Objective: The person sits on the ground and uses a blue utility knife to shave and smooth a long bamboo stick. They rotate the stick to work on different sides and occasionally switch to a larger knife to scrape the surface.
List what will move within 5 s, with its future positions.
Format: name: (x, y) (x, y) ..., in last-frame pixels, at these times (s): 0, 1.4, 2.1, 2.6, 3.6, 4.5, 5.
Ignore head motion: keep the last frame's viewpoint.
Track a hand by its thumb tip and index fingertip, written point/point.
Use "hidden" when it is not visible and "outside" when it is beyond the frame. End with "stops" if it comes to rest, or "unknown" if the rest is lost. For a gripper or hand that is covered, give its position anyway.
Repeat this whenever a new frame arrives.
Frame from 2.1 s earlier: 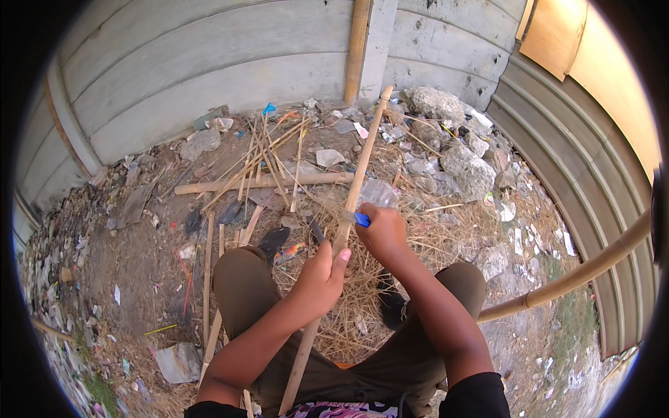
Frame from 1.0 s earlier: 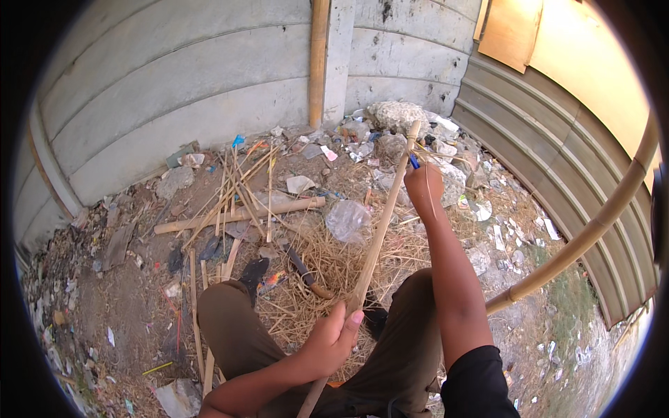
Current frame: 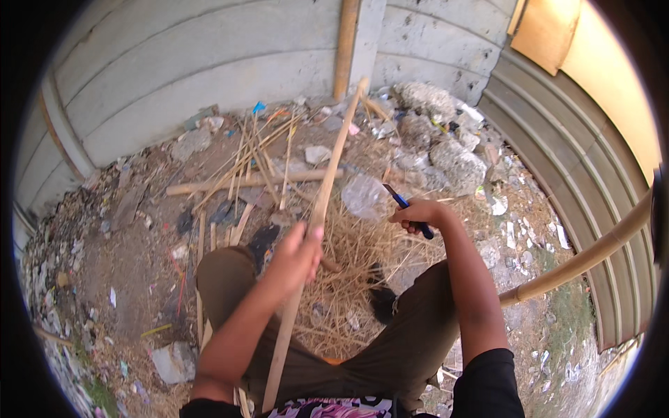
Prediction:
long bamboo stick: (315, 225) (180, 146) (205, 141) (255, 149) (281, 194) (268, 201) (230, 144)
blue utility knife: (409, 211) (317, 306) stops
large knife with wooden handle: (328, 263) (312, 245) (339, 277) (340, 196) (396, 209) (347, 202) (312, 268)
left hand: (318, 230)/(320, 238) (216, 148)/(222, 150) (213, 153)/(231, 166) (266, 162)/(277, 180) (252, 137)/(267, 155) (242, 145)/(252, 164) (234, 143)/(249, 159)
right hand: (393, 222)/(400, 224) (318, 276)/(327, 267) (337, 267)/(338, 272) (355, 221)/(359, 234) (354, 221)/(354, 235) (322, 238)/(324, 251) (309, 290)/(313, 300)

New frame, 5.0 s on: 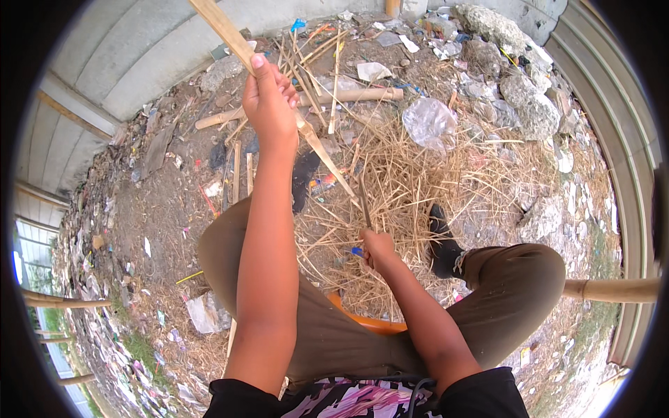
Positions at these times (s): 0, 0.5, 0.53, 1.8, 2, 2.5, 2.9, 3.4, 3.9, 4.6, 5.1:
long bamboo stick: (249, 57) (269, 80) (270, 81) (199, 178) (217, 142) (480, 20) outside (223, 12) outside (197, 20) (237, 113)
large knife with wooden handle: (366, 209) (372, 163) (372, 158) (387, 137) (405, 118) (635, 110) hidden (519, 9) (356, 124) (329, 141) (337, 163)
left hand: (254, 55)/(280, 75) (241, 38)/(254, 50) (245, 38)/(257, 50) unknown
right hand: (361, 234)/(364, 245) (361, 183)/(360, 200) (362, 176)/(360, 195) (356, 167)/(351, 178) (365, 152)/(354, 157) (566, 36)/(576, 72) outside/(463, 22) (420, 54)/(427, 83) (334, 159)/(335, 181) (341, 157)/(352, 194) (353, 185)/(354, 208)

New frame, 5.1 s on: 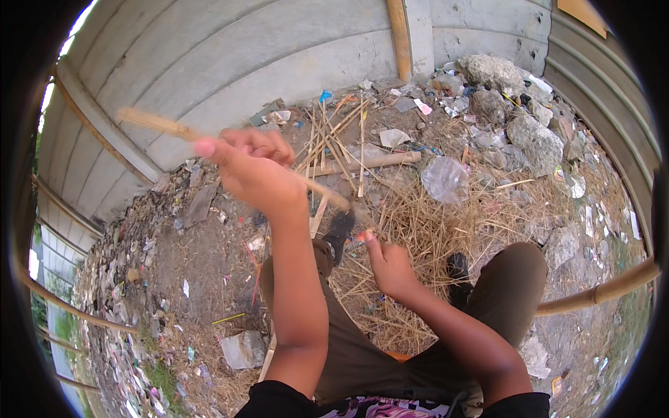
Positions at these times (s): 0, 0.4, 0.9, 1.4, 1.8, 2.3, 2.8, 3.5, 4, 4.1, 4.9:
long bamboo stick: (298, 179) (313, 181) (217, 122) (232, 113) (249, 101) (277, 94) (274, 96) (291, 132) (322, 200) (313, 207) (307, 161)
large knife with wooden handle: (361, 216) (425, 130) (428, 114) (433, 127) (413, 202) (391, 178) (377, 214) (370, 212) (512, 181) (386, 249) (372, 210)
left hand: (209, 139)/(255, 157) (209, 134)/(261, 147) (216, 132)/(263, 147) (228, 123)/(273, 144) (253, 108)/(294, 131) (280, 102)/(316, 131) (269, 104)/(308, 125) (222, 83)/(270, 99) (210, 95)/(272, 118) (227, 76)/(287, 121) (193, 92)/(250, 106)
right hand: (372, 231)/(376, 251) (417, 213)/(401, 241) (425, 189)/(417, 226) (397, 194)/(411, 220) (402, 217)/(411, 228) (390, 230)/(401, 244) (380, 252)/(390, 262) (386, 259)/(394, 264) (407, 196)/(411, 218) (392, 252)/(400, 262) (385, 257)/(389, 264)

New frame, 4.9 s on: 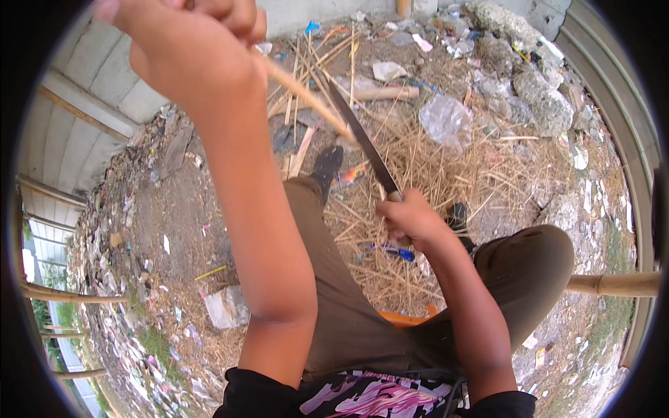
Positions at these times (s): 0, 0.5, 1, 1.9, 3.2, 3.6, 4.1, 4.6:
long bamboo stick: (280, 75) (290, 109) (232, 112) (245, 101) (264, 105) (289, 147) (249, 101) (209, 95)
large knife with wooden handle: (368, 148) (380, 193) (517, 54) (363, 160) (375, 153) (388, 206) (394, 171) (383, 112)
right hand: (383, 206)/(388, 216) (384, 205)/(393, 216) (390, 151)/(402, 171) (378, 215)/(387, 223) (387, 213)/(403, 220) (395, 222)/(399, 231) (375, 195)/(387, 212) (374, 190)/(388, 211)

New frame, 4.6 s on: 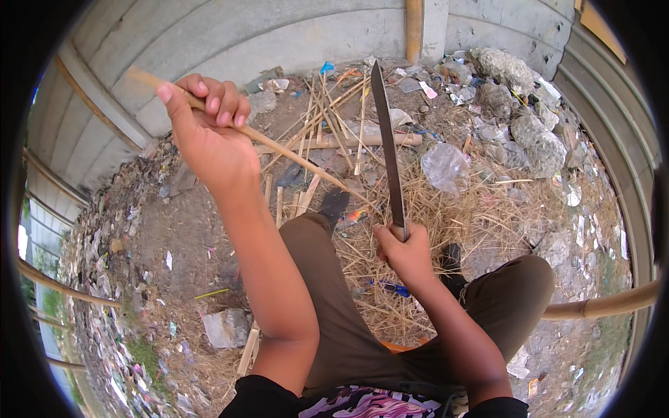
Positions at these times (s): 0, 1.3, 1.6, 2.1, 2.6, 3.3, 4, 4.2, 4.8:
long bamboo stick: (261, 138) (281, 158) (293, 158) (311, 160) (311, 165) (280, 170) (261, 169) (257, 162) (271, 119)
large knife with wooden handle: (391, 162) (308, 186) (326, 194) (337, 210) (345, 213) (383, 231) (354, 216) (360, 221) (356, 214)
left hand: (157, 88)/(202, 95) (136, 104)/(197, 132) (140, 102)/(199, 132) (157, 95)/(218, 132) (146, 111)/(219, 143) (131, 122)/(185, 146) (170, 115)/(181, 115) (230, 113)/(208, 113) (297, 126)/(300, 138)
right hand: (379, 229)/(390, 248) (351, 236)/(352, 263) (351, 236)/(348, 262) (356, 234)/(353, 267) (359, 238)/(350, 256) (375, 240)/(375, 264) (358, 228)/(360, 249) (362, 228)/(364, 250) (355, 220)/(355, 242)

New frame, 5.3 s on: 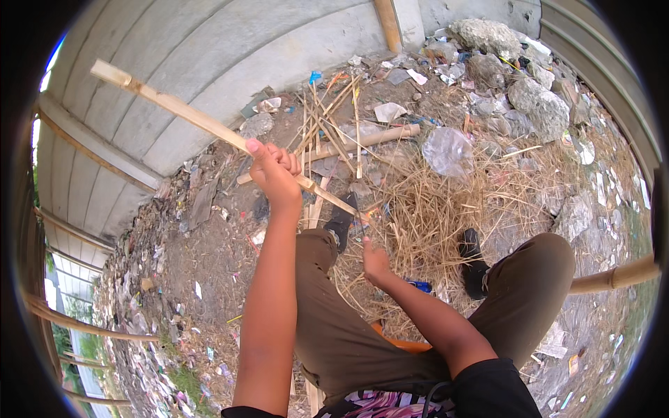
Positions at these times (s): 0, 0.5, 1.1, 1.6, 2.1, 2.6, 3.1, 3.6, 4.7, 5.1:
long bamboo stick: (238, 141) (242, 140) (232, 154) (244, 145) (243, 147) (254, 140) (264, 134) (274, 152) (281, 103) (254, 113)
large knife with wooden handle: (361, 219) (356, 241) (365, 238) (339, 211) (343, 210) (349, 216) (368, 240) (368, 246) (341, 178) (341, 182)
left hand: (246, 144)/(273, 168) (242, 141)/(270, 167) (230, 156)/(263, 178) (241, 146)/(271, 173) (241, 149)/(272, 175) (254, 140)/(283, 170) (258, 138)/(287, 169) (291, 134)/(292, 168) (292, 127)/(314, 140) (262, 136)/(297, 150)
right hand: (361, 235)/(365, 257) (361, 247)/(360, 270) (364, 249)/(366, 276) (348, 238)/(350, 267) (347, 230)/(351, 262) (358, 237)/(360, 265) (370, 254)/(370, 278) (370, 261)/(373, 281) (352, 212)/(350, 243) (357, 224)/(362, 256)

